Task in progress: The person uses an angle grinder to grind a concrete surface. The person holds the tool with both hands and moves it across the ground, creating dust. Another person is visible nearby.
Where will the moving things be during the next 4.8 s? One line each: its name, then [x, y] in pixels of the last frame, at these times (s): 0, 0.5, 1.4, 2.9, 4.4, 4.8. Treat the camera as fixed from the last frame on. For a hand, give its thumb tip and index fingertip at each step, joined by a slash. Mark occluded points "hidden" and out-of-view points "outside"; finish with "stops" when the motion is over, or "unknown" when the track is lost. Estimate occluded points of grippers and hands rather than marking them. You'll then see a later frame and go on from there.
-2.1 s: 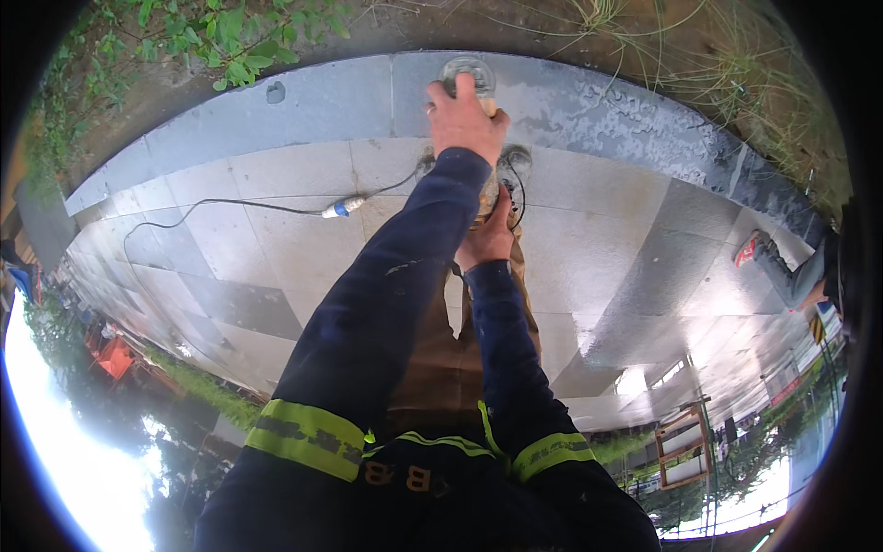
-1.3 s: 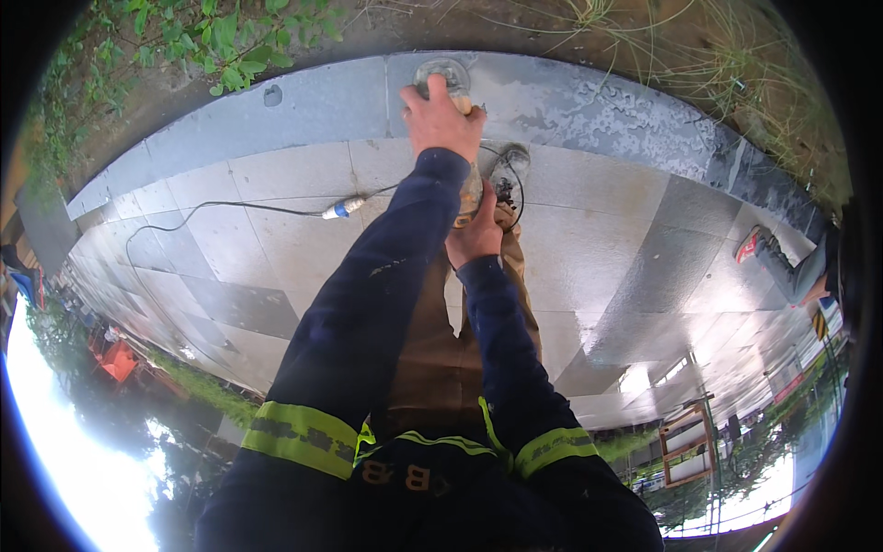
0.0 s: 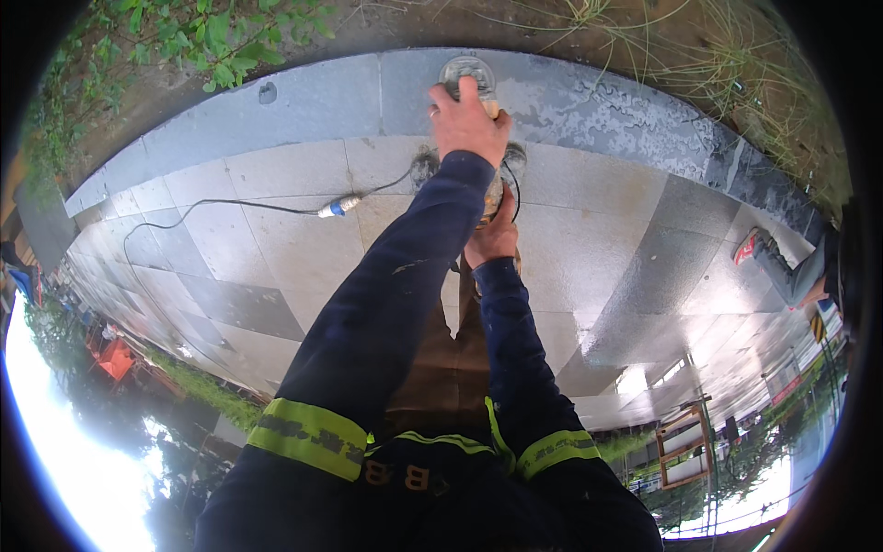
left hand: [497, 114]/[468, 84] [509, 107]/[481, 77] [501, 114]/[471, 89] [486, 116]/[451, 92] [487, 121]/[448, 96] [483, 127]/[447, 104]
right hand: [459, 208]/[504, 179] [472, 211]/[515, 177] [480, 218]/[516, 175] [475, 225]/[503, 179] [479, 227]/[505, 181] [466, 227]/[500, 188]

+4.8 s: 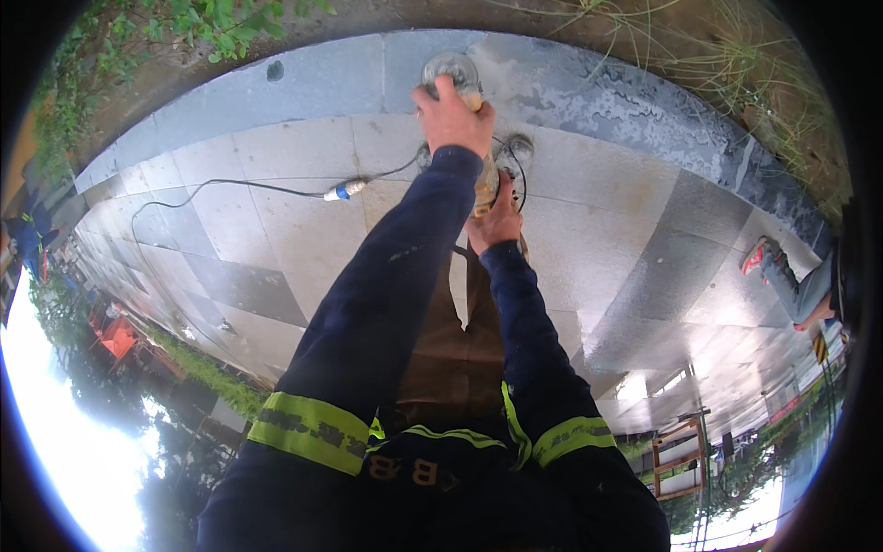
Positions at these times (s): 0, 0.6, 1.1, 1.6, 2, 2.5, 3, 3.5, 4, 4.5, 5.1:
corded angle grinder: [469, 132] [474, 131] [467, 144] [470, 141] [479, 147] [463, 136] [459, 128] [457, 149] [474, 164] [463, 171] [456, 172]
left hand: [484, 108]/[448, 84] [487, 107]/[452, 82] [479, 118]/[445, 96] [484, 118]/[452, 95] [494, 124]/[458, 97] [474, 106]/[437, 85] [473, 103]/[437, 80] [468, 124]/[434, 103] [488, 143]/[457, 116] [475, 148]/[444, 121] [471, 149]/[438, 122]
right hand: [465, 209]/[501, 172] [477, 215]/[505, 169] [464, 221]/[501, 180] [477, 219]/[504, 175] [481, 226]/[510, 182] [472, 214]/[498, 167] [470, 210]/[496, 164] [464, 230]/[491, 186] [472, 242]/[502, 201] [453, 241]/[490, 205] [460, 246]/[487, 204]

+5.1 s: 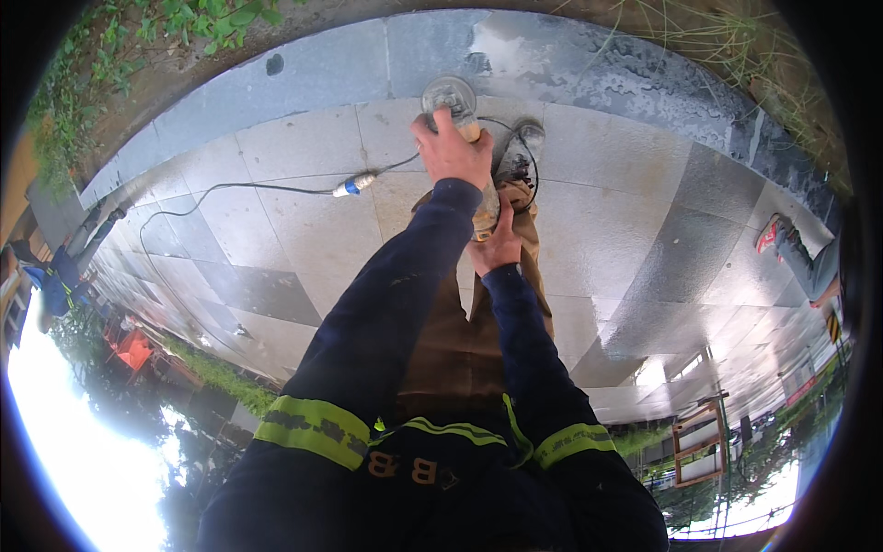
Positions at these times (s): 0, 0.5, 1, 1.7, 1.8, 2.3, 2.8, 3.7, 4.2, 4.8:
corded angle grinder: [469, 156] [479, 137] [468, 146] [459, 152] [461, 155] [457, 152] [457, 163] [476, 158] [482, 150] [474, 150]
left hand: [484, 131]/[448, 105] [492, 116]/[458, 89] [481, 121]/[445, 99] [472, 131]/[436, 106] [471, 128]/[435, 103] [469, 132]/[434, 109] [469, 142]/[434, 116] [491, 136]/[459, 106] [495, 131]/[461, 101] [490, 129]/[456, 100]

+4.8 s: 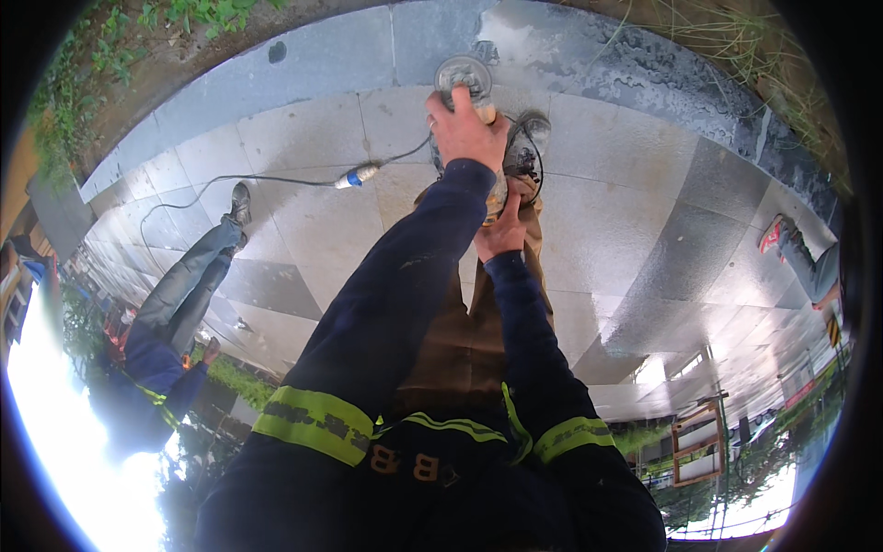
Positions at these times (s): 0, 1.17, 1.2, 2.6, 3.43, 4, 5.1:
corded angle grinder: [480, 139] [497, 154] [494, 153] [460, 182] [453, 156] [462, 153] [454, 157]
left hand: [497, 118]/[462, 88] [511, 145]/[480, 114] [507, 144]/[475, 113] [476, 171]/[442, 141] [470, 140]/[435, 113] stops
right hand: [480, 219]/[512, 179] [476, 232]/[524, 203] [473, 232]/[521, 202] [444, 257]/[492, 227] [441, 224]/[488, 196] [443, 222]/[492, 195] [438, 227]/[484, 200]

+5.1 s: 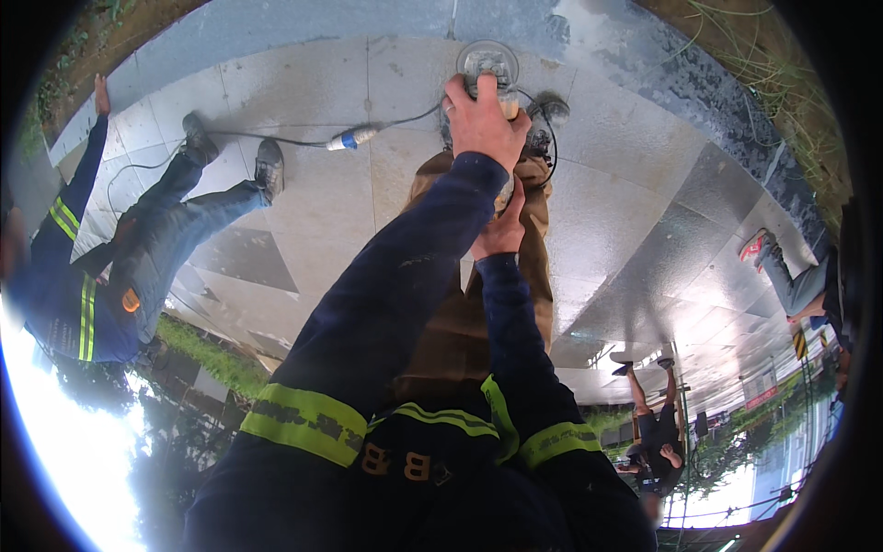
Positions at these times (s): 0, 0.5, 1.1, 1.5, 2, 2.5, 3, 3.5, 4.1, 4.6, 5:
corded angle grinder: [498, 127] [509, 129] [497, 127] [500, 126] [563, 142] [517, 123] [544, 119] [546, 122] [562, 118] stops
left hand: [523, 114]/[497, 77] [527, 116]/[501, 77] [521, 113]/[494, 76] [516, 113]/[489, 76] [585, 145]/[576, 99] [541, 109]/[515, 72] [566, 105]/[546, 67] [570, 99]/[543, 69] [584, 102]/[561, 68] stops
right hand: [468, 200]/[519, 177] [473, 200]/[525, 180] [465, 202]/[517, 177] [465, 200]/[516, 174] [512, 214]/[559, 202] [492, 202]/[537, 172] [517, 198]/[560, 168] [521, 199]/[563, 168] [525, 193]/[572, 167] stops

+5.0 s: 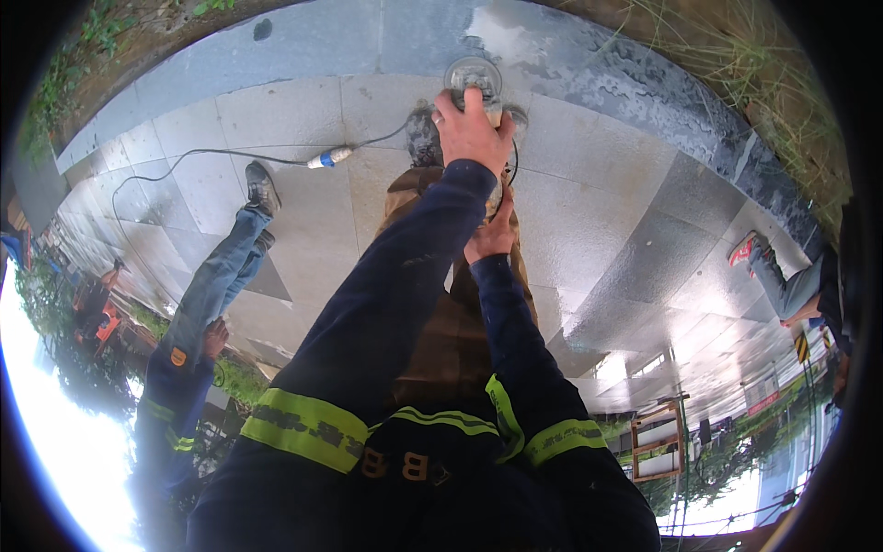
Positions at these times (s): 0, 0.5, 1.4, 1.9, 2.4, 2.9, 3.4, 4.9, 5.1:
corded angle grinder: [486, 138] [491, 132] [483, 133] [479, 120] [486, 122] [479, 119] [486, 123] [491, 115] [489, 104]
left hand: [507, 117]/[478, 90] [511, 116]/[482, 87] [504, 113]/[476, 87] [503, 102]/[472, 75] [502, 102]/[472, 75] [500, 98]/[467, 72] [502, 102]/[471, 75] [508, 91]/[477, 65] [508, 84]/[475, 58]
right hand: [463, 208]/[510, 181] [462, 207]/[510, 181] [465, 204]/[508, 174] [453, 198]/[503, 170] [464, 200]/[508, 168] [469, 205]/[507, 167] [465, 202]/[508, 168] [468, 188]/[513, 161] [465, 183]/[512, 156]

